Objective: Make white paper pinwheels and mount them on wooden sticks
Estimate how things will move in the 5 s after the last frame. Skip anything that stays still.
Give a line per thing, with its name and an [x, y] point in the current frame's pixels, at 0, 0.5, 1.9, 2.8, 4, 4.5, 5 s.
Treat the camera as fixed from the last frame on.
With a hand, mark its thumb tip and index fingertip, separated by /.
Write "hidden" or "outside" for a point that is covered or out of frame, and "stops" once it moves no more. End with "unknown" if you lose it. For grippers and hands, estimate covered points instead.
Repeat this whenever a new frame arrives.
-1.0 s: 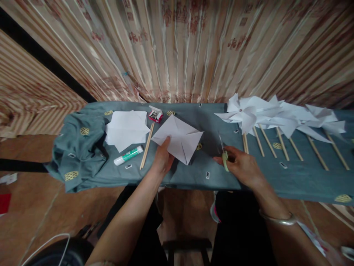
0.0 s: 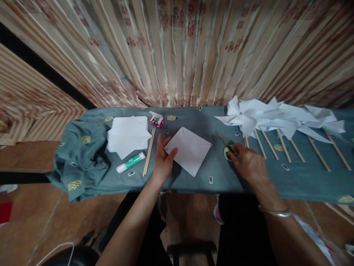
green and white glue stick: [131, 163] [131, 163] [191, 161] [204, 144] [199, 144] [197, 144] [195, 146]
left hand: [177, 148]/[163, 134] [165, 152]/[165, 141] [197, 167]/[196, 157] [181, 156]/[186, 154] [184, 162]/[192, 156] stops
right hand: [231, 152]/[234, 146] [228, 151]/[230, 149] [193, 157]/[190, 158] [196, 145]/[199, 142] [191, 146]/[193, 142] [189, 146]/[191, 142] [187, 148]/[189, 144]

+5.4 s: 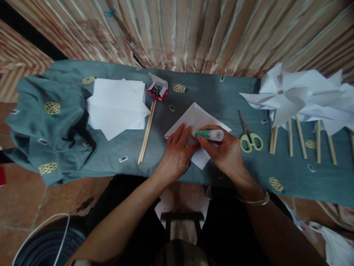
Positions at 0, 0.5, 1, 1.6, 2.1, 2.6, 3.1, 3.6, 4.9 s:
green and white glue stick: [209, 134] [211, 136] [212, 133] [209, 130] [214, 133] [228, 129] [207, 141] [202, 144] [126, 141]
left hand: [188, 152]/[200, 144] [188, 152]/[201, 144] [189, 152]/[202, 144] [189, 151]/[202, 143] [189, 152]/[202, 144] [190, 139]/[195, 127] [177, 128]/[191, 126] [178, 130]/[191, 129] [126, 148]/[124, 140]
right hand: [198, 137]/[200, 132] [202, 138]/[203, 134] [203, 136]/[204, 131] [200, 134]/[202, 128] [202, 136]/[204, 131] [235, 119]/[221, 126] [209, 140]/[203, 136] [201, 146]/[197, 140] [213, 167]/[208, 151]

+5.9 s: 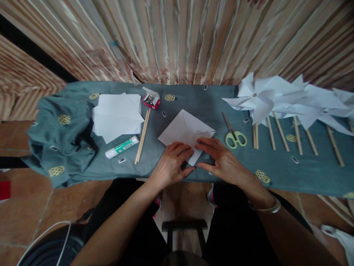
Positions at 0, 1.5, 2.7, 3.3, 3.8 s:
left hand: [195, 167]/[196, 153] [192, 150]/[190, 146] [184, 143]/[183, 147] stops
right hand: [198, 162]/[194, 147] [191, 150]/[190, 152] [194, 146]/[185, 140] [194, 145]/[185, 139] [192, 144]/[185, 139]

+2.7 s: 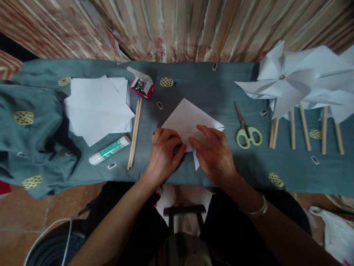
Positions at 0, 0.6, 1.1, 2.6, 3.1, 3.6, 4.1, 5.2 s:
white paper square with diagonal cuts: [188, 129] [188, 129] [188, 129] [188, 131] [180, 139] [180, 140] [178, 137] [176, 136]
left hand: [185, 144]/[183, 149] [185, 143]/[184, 147] [186, 143]/[184, 148] [187, 153]/[188, 148] [166, 150]/[172, 148] [185, 166]/[183, 161] [180, 161]/[182, 158] [176, 158]/[179, 155]
right hand: [198, 148]/[187, 141] [197, 146]/[186, 140] [195, 145]/[186, 139] [211, 123]/[206, 108] [210, 148]/[201, 145] [206, 161]/[192, 153] [193, 156]/[188, 150] [184, 151]/[180, 147]

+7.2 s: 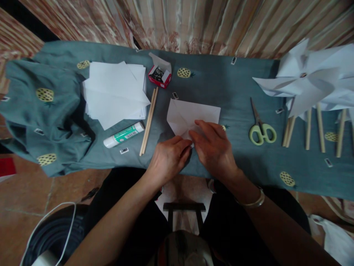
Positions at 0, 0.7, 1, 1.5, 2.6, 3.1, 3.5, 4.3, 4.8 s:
white paper square with diagonal cuts: [191, 124] [191, 123] [190, 124] [190, 123] [191, 131] [189, 134] [186, 133] [180, 134] [180, 133]
left hand: [189, 148]/[193, 146] [188, 147]/[192, 145] [189, 147]/[192, 146] [190, 148]/[190, 147] [168, 140]/[175, 128] [198, 158]/[196, 155] [193, 156]/[193, 155] [190, 161]/[192, 154] [188, 163]/[193, 155]
right hand: [195, 140]/[188, 134] [196, 140]/[186, 133] [199, 139]/[186, 131] [192, 139]/[181, 131] [217, 131]/[214, 123] [225, 146]/[215, 136] [215, 147]/[202, 141] [195, 142]/[192, 144] [192, 140]/[190, 143]

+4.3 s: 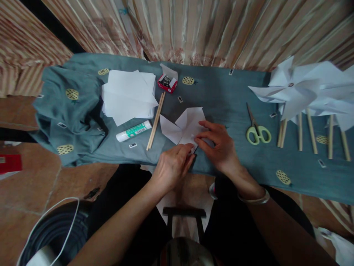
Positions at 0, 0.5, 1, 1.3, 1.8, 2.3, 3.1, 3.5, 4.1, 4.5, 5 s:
right hand: [197, 139]/[195, 140] [195, 137]/[193, 140] [193, 136]/[192, 139] [193, 136]/[192, 139] [192, 136]/[191, 139] [193, 136]/[189, 138] [190, 140]/[182, 138] [189, 140]/[181, 138] [207, 125]/[203, 112] [209, 130]/[200, 122] [196, 143]/[184, 139]

